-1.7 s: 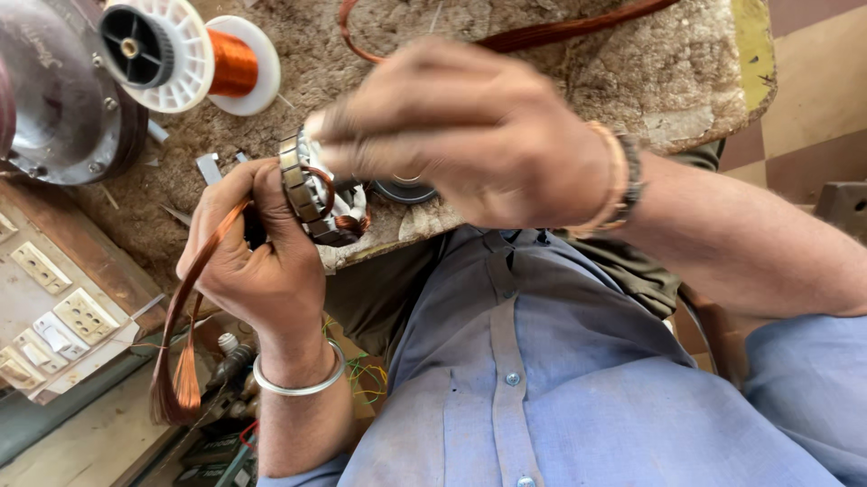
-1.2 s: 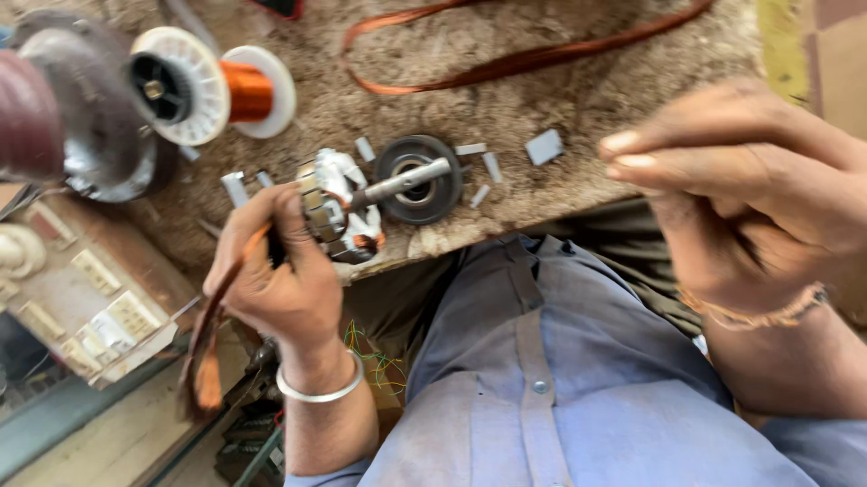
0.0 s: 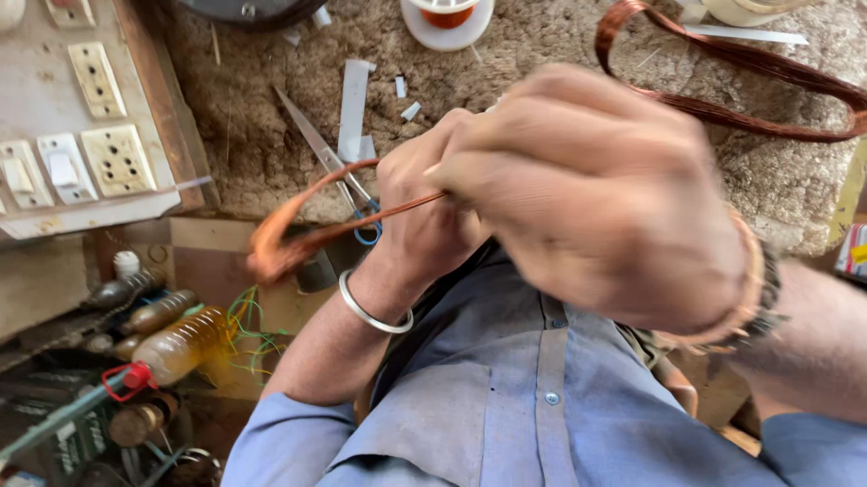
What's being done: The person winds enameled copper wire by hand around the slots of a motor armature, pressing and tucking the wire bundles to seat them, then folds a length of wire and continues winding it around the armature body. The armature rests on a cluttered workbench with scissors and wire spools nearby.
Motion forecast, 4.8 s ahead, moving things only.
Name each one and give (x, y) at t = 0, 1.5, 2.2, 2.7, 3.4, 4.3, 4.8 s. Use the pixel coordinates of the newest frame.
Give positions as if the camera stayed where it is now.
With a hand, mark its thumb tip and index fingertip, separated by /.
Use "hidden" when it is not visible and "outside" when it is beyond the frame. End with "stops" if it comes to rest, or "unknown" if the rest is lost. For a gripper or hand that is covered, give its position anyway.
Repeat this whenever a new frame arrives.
looped bundle of copper wire: (318, 223) (427, 197) (393, 280) (413, 239) (409, 273) (434, 222) (462, 170)
left hand: (516, 163)/(502, 133) (506, 214)/(512, 189) (501, 212)/(514, 188) (499, 195)/(510, 186) (504, 204)/(504, 189) (499, 206)/(503, 187) (475, 193)/(494, 166)
right hand: (490, 197)/(462, 169) (583, 193)/(590, 195) (546, 210)/(548, 182) (564, 200)/(558, 188) (556, 212)/(557, 197) (577, 189)/(578, 187) (572, 189)/(591, 176)

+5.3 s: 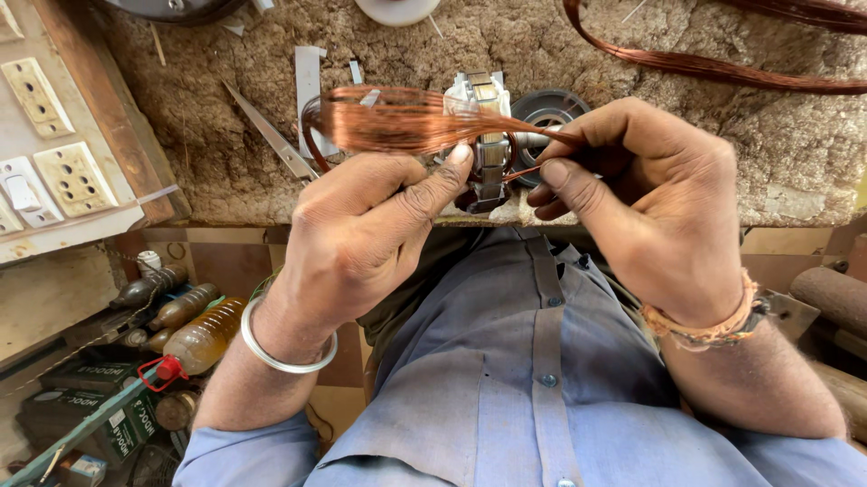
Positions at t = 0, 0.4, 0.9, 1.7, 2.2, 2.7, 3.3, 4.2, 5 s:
motor armature with white insulation and steel shaft: (484, 141) (483, 133) (478, 134) (473, 137) (484, 129) (484, 123) (487, 122) (488, 129) (485, 129)
looped bundle of copper wire: (406, 124) (406, 148) (403, 168) (412, 175) (426, 170) (431, 223) (414, 187) (410, 178) (420, 122)
left hand: (438, 191)/(469, 155) (440, 192)/(468, 158) (438, 194)/(464, 173) (425, 191)/(452, 145) (442, 196)/(456, 177) (457, 207)/(473, 140) (479, 143)/(462, 125) (478, 138)/(462, 133) (462, 144)/(473, 123)
right hand: (547, 166)/(550, 145) (525, 160)/(534, 139) (523, 163)/(520, 131) (547, 166)/(529, 145) (557, 158)/(541, 135) (570, 153)/(522, 124) (559, 162)/(519, 119) (557, 161)/(522, 117) (534, 156)/(520, 124)

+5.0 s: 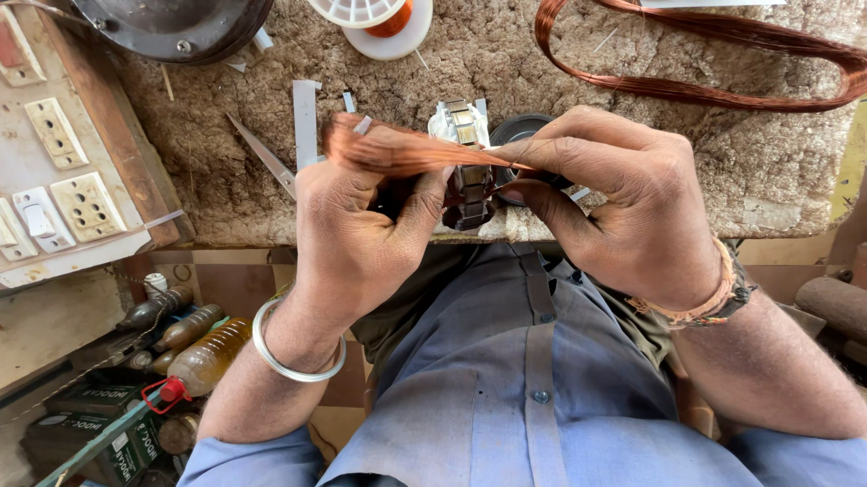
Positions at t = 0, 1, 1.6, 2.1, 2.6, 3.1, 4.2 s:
looped bundle of copper wire: (404, 152) (403, 149) (404, 147) (397, 168) (398, 177) (370, 242) (357, 292)
left hand: (444, 171)/(452, 152) (442, 170)/(457, 155) (435, 203)/(439, 171) (436, 221)/(439, 194) (437, 224)/(440, 202) (439, 234)/(444, 210) (448, 195)/(463, 134)
right hand: (513, 181)/(496, 152) (514, 188)/(512, 158) (527, 180)/(518, 173) (536, 180)/(523, 168) (521, 161)/(531, 133) (502, 153)/(517, 129) (494, 163)/(503, 160)

